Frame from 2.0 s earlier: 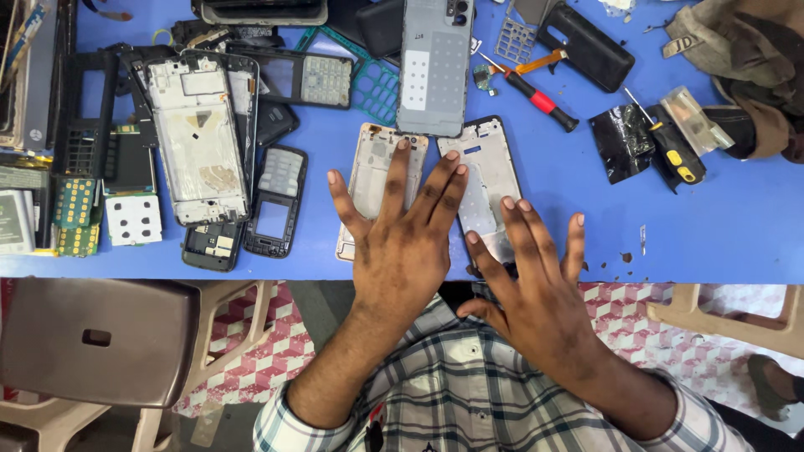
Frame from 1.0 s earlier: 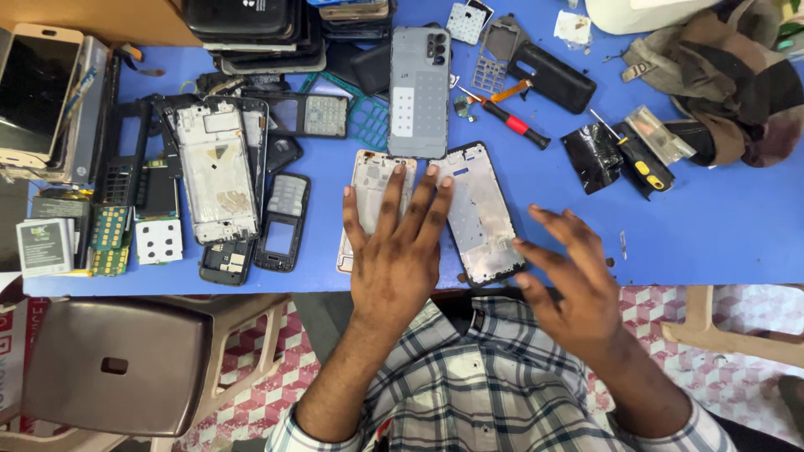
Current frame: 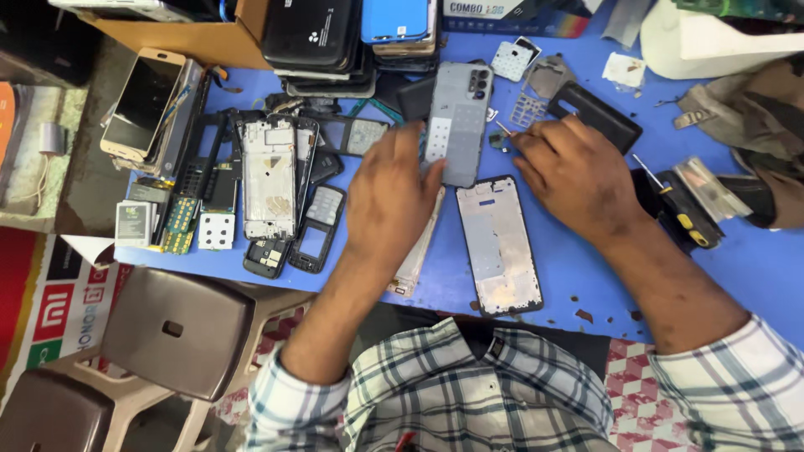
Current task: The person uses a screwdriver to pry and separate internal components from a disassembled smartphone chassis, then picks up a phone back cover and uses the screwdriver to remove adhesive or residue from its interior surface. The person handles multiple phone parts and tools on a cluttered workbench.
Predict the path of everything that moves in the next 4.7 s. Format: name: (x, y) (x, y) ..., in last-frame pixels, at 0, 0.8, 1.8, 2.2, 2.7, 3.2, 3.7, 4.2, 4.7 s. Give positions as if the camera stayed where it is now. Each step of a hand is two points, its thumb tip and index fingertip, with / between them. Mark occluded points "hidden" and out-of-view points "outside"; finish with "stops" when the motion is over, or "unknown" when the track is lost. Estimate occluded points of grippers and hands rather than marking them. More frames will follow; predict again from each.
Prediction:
grey smartphone back cover: (457, 124) (455, 109) (522, 88) (521, 122) (516, 114) (519, 115) (517, 112) (517, 118) (513, 119)
red and black screwdriver: (542, 141) (557, 116) (632, 76) (628, 109) (614, 135) (613, 142) (615, 145) (608, 148) (601, 136)
left hand: (441, 168)/(418, 134) (476, 160)/(418, 80) (509, 130)/(527, 61) (466, 92)/(548, 117) (457, 89)/(530, 86) (466, 91)/(539, 92) (466, 84)/(529, 85) (466, 87)/(527, 87) (462, 90)/(522, 88)
right hand: (518, 164)/(517, 142) (562, 127)/(565, 96) (591, 95)/(641, 49) (581, 125)/(676, 83) (565, 150)/(613, 101) (567, 152)/(595, 111) (572, 156)/(588, 125) (574, 153)/(573, 131) (568, 140)/(565, 133)

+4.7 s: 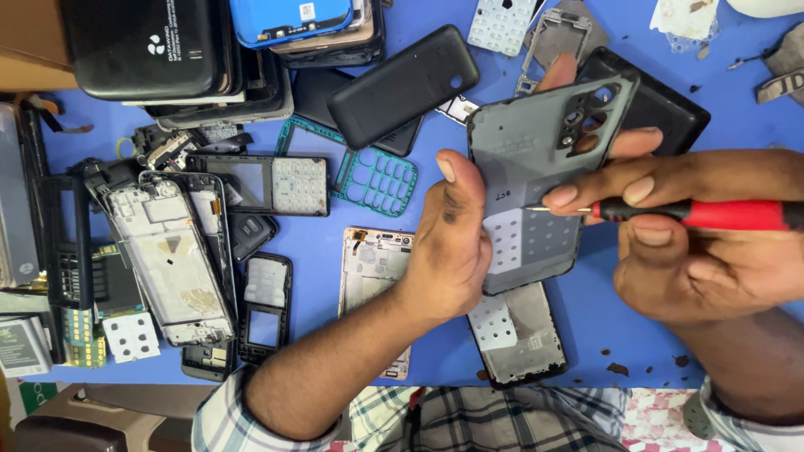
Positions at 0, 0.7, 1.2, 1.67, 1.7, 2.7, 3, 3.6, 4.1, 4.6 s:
grey smartphone back cover: (540, 185) (545, 179) (535, 168) (538, 171) (538, 171) (533, 177) (532, 177) (538, 168) (550, 171) (533, 170)
red and black screwdriver: (703, 213) (702, 197) (701, 195) (691, 195) (690, 195) (675, 178) (665, 179) (701, 175) (692, 177) (688, 150)
left hand: (442, 161)/(548, 80) (477, 208)/(466, 143) (472, 198)/(457, 140) (477, 176)/(495, 140) (477, 177)/(495, 138) (449, 150)/(512, 193) (457, 152)/(507, 191) (458, 149)/(506, 200) (472, 156)/(488, 209) (461, 142)/(483, 200)
right hand: (636, 207)/(629, 185) (655, 200)/(635, 171) (645, 186)/(660, 157) (625, 194)/(636, 161) (621, 195)/(631, 161) (606, 192)/(606, 162) (593, 187)/(598, 169) (639, 192)/(643, 148) (628, 189)/(634, 152) (626, 169)/(638, 135)

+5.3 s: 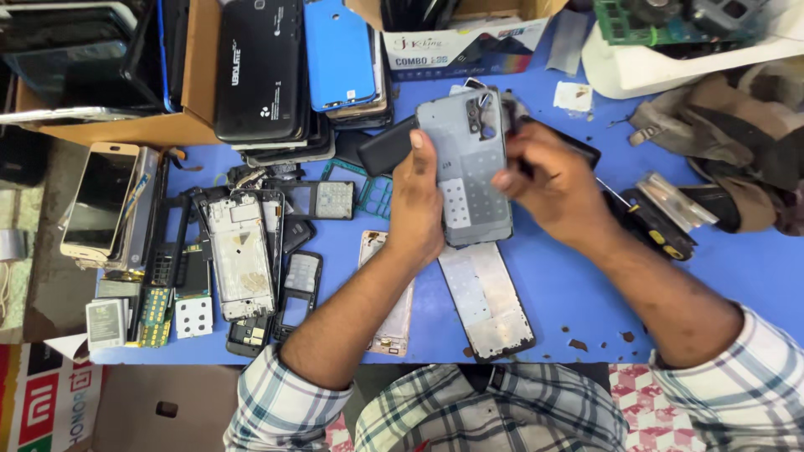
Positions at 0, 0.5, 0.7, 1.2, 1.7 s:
grey smartphone back cover: (466, 167) (513, 148) (510, 146) (505, 146) (502, 146)
left hand: (414, 139)/(462, 138) (482, 174)/(472, 149) (485, 171)/(476, 146) (480, 166)/(471, 159) (479, 161)/(468, 156)
right hand: (499, 172)/(493, 159) (521, 157)/(509, 144) (518, 157)/(511, 146) (514, 155)/(512, 150) (512, 152)/(513, 157)

